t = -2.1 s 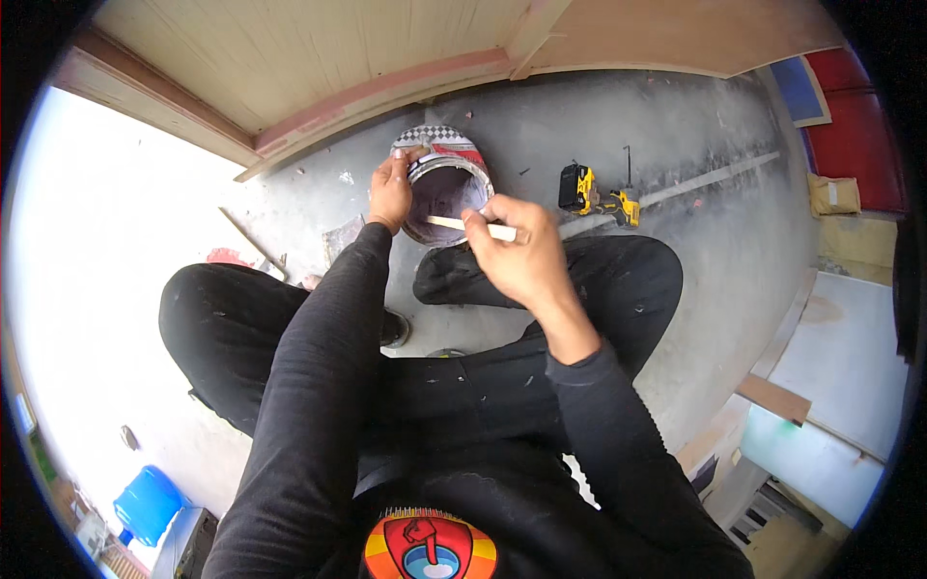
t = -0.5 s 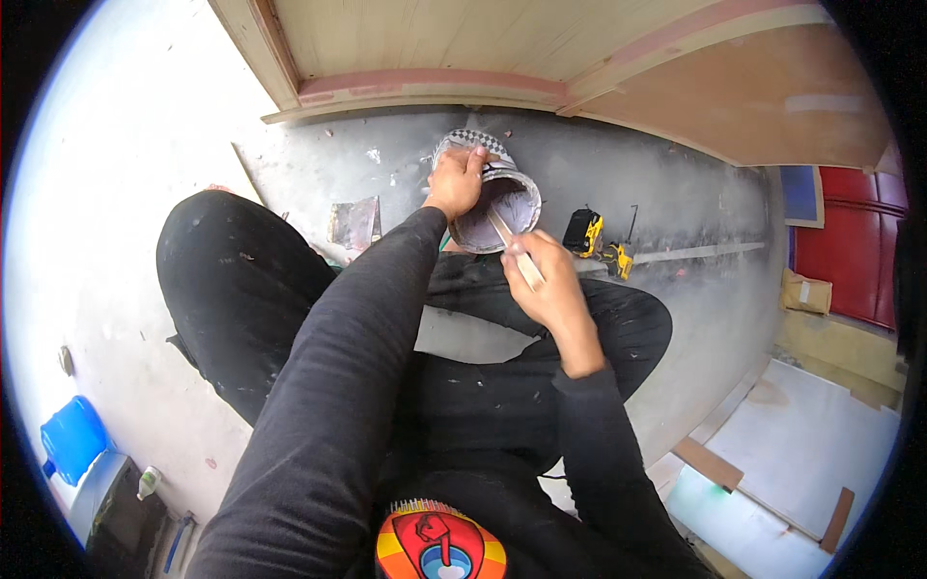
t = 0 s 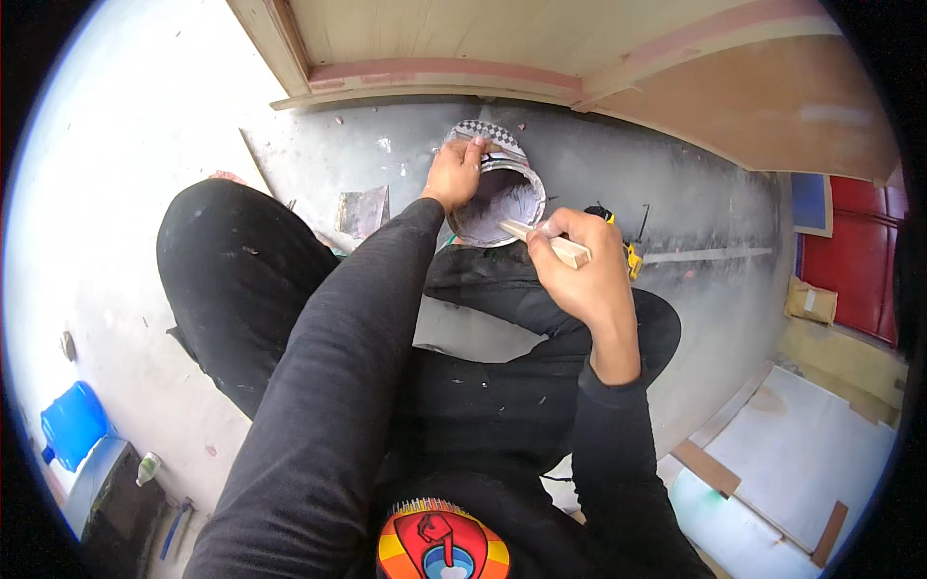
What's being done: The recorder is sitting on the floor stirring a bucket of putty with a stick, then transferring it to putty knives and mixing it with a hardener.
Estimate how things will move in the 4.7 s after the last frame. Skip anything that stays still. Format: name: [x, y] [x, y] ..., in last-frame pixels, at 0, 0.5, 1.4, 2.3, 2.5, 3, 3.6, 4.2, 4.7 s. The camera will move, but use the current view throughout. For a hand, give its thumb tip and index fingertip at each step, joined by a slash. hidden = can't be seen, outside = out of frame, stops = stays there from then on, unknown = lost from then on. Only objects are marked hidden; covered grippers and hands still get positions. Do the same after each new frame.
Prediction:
open putty can: [492, 188] [493, 188] [471, 181] [438, 159] [440, 159] [448, 166] [457, 175] [477, 184] [484, 185]
wooden stirring stick: [543, 242] [537, 232] [520, 229] [510, 207] [516, 198] [514, 202] [520, 206] [523, 219] [534, 227]
left hand: [481, 141]/[492, 150] [482, 141]/[491, 148] [441, 127]/[459, 137] [388, 120]/[413, 133] [393, 119]/[418, 131] [398, 125]/[428, 133] [417, 122]/[444, 135] [441, 129]/[460, 143] [451, 131]/[468, 146]
right hand: [534, 233]/[541, 237] [540, 223]/[544, 236] [514, 209]/[520, 230] [511, 181]/[510, 202] [505, 181]/[508, 200] [513, 180]/[511, 202] [520, 188]/[522, 203] [531, 201]/[535, 216] [528, 214]/[532, 230]

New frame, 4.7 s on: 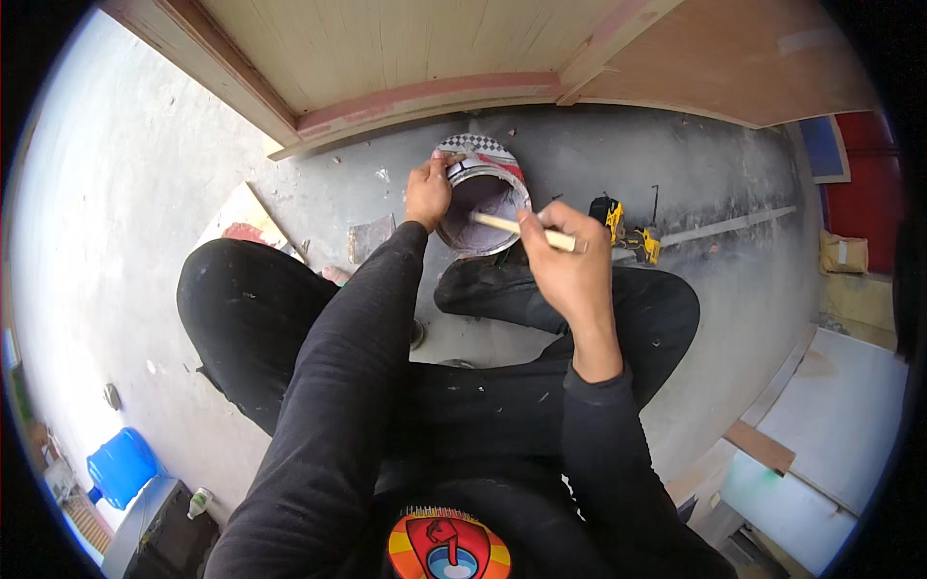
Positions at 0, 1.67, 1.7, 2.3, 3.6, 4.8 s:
open putty can: [481, 197] [483, 194] [484, 194] [486, 194] [492, 195] [499, 188]
wooden stirring stick: [524, 230] [516, 218] [518, 221] [515, 210] [529, 238] [508, 239]
left hand: [438, 151]/[459, 162] [439, 150]/[461, 158] [438, 150]/[461, 158] [445, 148]/[463, 156] [457, 148]/[474, 157] [462, 141]/[475, 154]
right hand: [515, 218]/[524, 233] [510, 205]/[519, 223] [512, 203]/[520, 222] [508, 202]/[520, 214] [520, 236]/[533, 233] [512, 252]/[518, 243]

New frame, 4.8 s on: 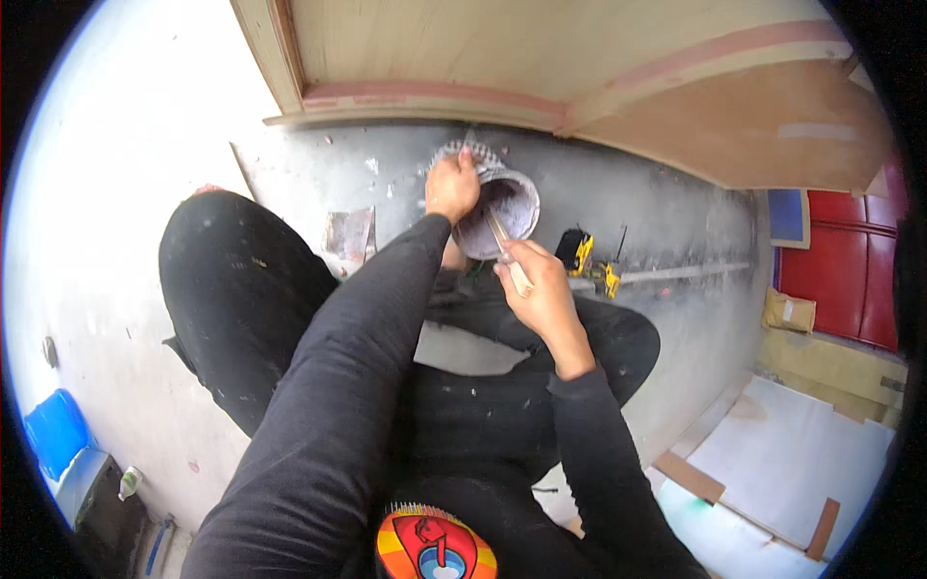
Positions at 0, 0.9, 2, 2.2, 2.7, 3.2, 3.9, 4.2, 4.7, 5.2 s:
open putty can: [490, 201] [451, 188] [519, 195] [530, 195] [533, 185] [540, 188] [558, 194] [585, 196] [571, 197] [568, 197]
wooden stirring stick: [507, 253] [604, 210] [669, 181] [674, 185] [696, 204] [706, 220] [714, 234] [677, 217] [627, 228] [609, 224]
left hand: [467, 149]/[472, 165] [415, 126]/[430, 146] [495, 170]/[488, 177] [509, 159]/[506, 170] [519, 173]/[505, 162] [533, 154]/[530, 161] [523, 165]/[521, 173] [490, 135]/[537, 158] [430, 229]/[408, 241] [356, 243]/[323, 245]
right hand: [509, 266]/[515, 258] [536, 219]/[545, 210] [601, 172]/[605, 180] [609, 181]/[615, 186] [630, 182]/[626, 191] [640, 191]/[632, 197] [676, 195]/[653, 218] [640, 187]/[631, 208] [593, 211]/[603, 231] [604, 219]/[610, 221]

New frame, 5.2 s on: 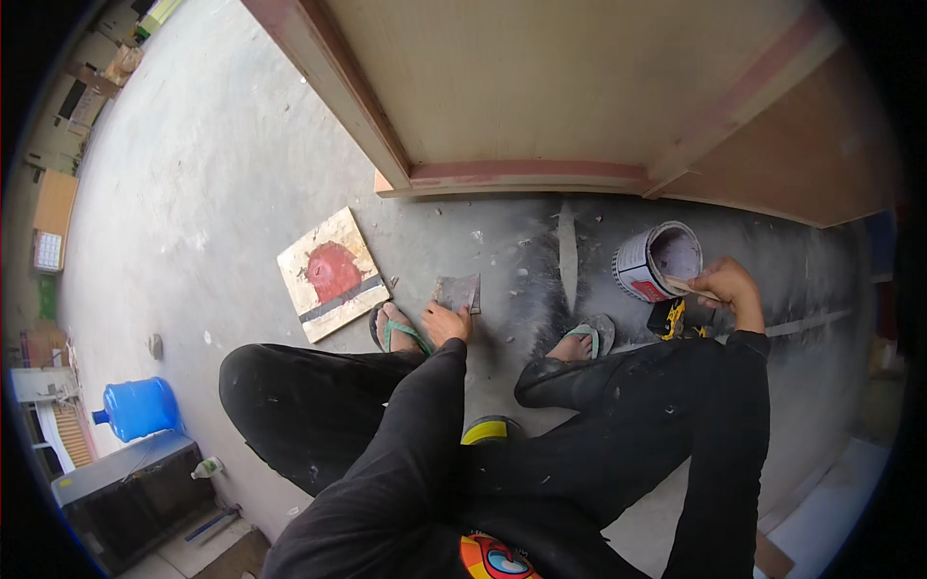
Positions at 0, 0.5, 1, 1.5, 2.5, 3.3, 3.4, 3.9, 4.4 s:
wooden stirring stick: [692, 289] [685, 286] [686, 270] [705, 286] [705, 286] [689, 283] [702, 275] [691, 259] [693, 278]
wide metal putty scraper: [456, 294] [462, 294] [403, 288] [453, 190] [528, 207] [502, 273] [501, 279] [495, 278] [492, 277]
left hand: [464, 305]/[434, 305] [463, 303]/[444, 303] [389, 285]/[395, 286] [448, 227]/[442, 208] [516, 232]/[533, 216] [463, 264]/[482, 265] [465, 264]/[482, 265] [456, 264]/[473, 264] [451, 266]/[468, 263]
right hand: [691, 283]/[697, 285] [701, 289]/[704, 287] [723, 288]/[720, 279] [510, 251]/[537, 247] [547, 223]/[537, 250] [707, 297]/[706, 297] [719, 276]/[720, 275] [698, 278]/[696, 271] [696, 278]/[694, 279]

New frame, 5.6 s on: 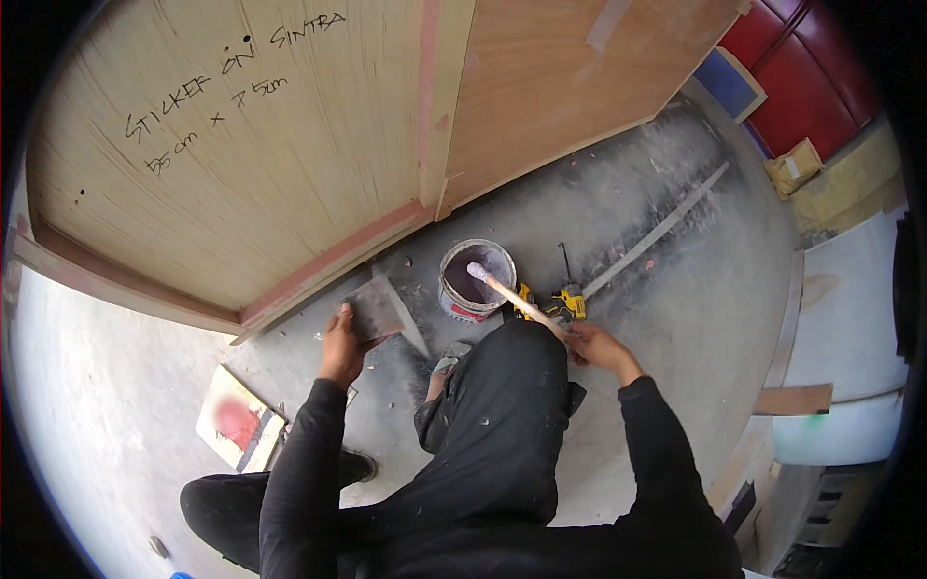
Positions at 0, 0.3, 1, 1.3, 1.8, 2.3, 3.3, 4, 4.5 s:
wooden stirring stick: [521, 304] [506, 302] [512, 306] [516, 290] [537, 279] [545, 285] [540, 284] [540, 280] [546, 277]
wide metal putty scraper: [372, 310] [414, 290] [436, 285] [456, 280] [460, 275] [455, 266] [445, 270] stops
left hand: [343, 303]/[359, 301] [392, 283]/[402, 281] [413, 277]/[429, 269] [431, 270]/[446, 261] [434, 265]/[451, 257] [430, 257]/[448, 250] [418, 263]/[436, 250] [421, 271]/[440, 261] [425, 271]/[447, 259]
right hand: [564, 337]/[561, 339] [558, 349]/[554, 343] [566, 341]/[561, 329] [567, 323]/[560, 307] [593, 321]/[590, 304] [607, 319]/[604, 305] [603, 316]/[596, 297] [605, 317]/[599, 299] [614, 317]/[610, 300]

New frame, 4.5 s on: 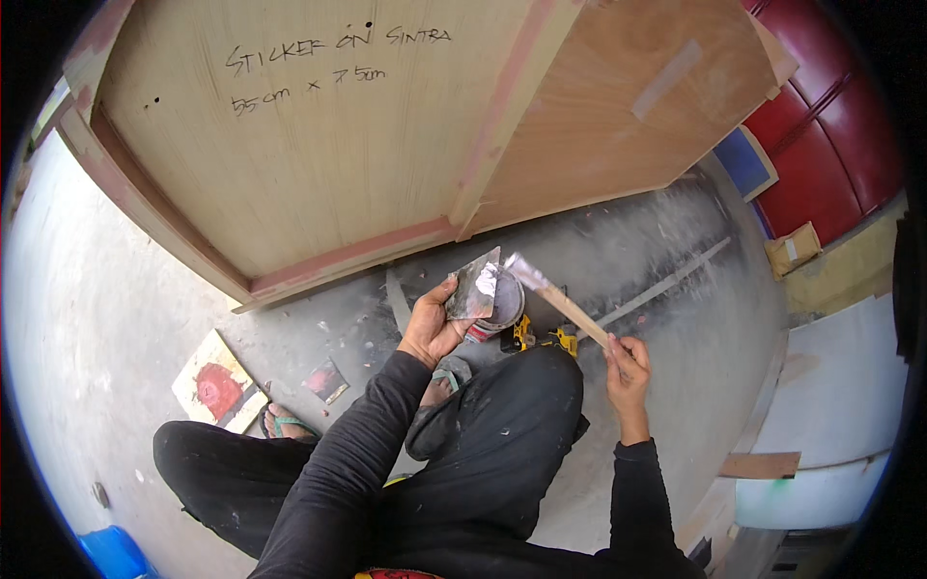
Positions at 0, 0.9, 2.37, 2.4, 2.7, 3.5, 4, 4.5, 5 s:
wooden stirring stick: [562, 303] [549, 306] [518, 318] [518, 318] [518, 318] [518, 318] hidden hidden hidden
wide metal putty scraper: [474, 285] [485, 287] [349, 261] [332, 261] [190, 308] [110, 364] [85, 388] [85, 391] [84, 395]
small metal putty scraper: [326, 381] [326, 381] [326, 381] [326, 381] [326, 381] [337, 384] [277, 374] [224, 384] [268, 403]
left hand: [452, 280]/[473, 274] [464, 276]/[482, 271] [311, 241]/[337, 238] [293, 244]/[316, 238] [177, 327]/[183, 303] [90, 387]/[100, 361] [71, 412]/[79, 390] stops
right hand: [609, 352]/[609, 336] [589, 350]/[586, 331] [529, 291]/[523, 281] [517, 282]/[509, 269] [357, 291]/[357, 281] [348, 384]/[335, 376] [272, 372]/[276, 374] [232, 383]/[221, 381] [269, 405]/[268, 404]

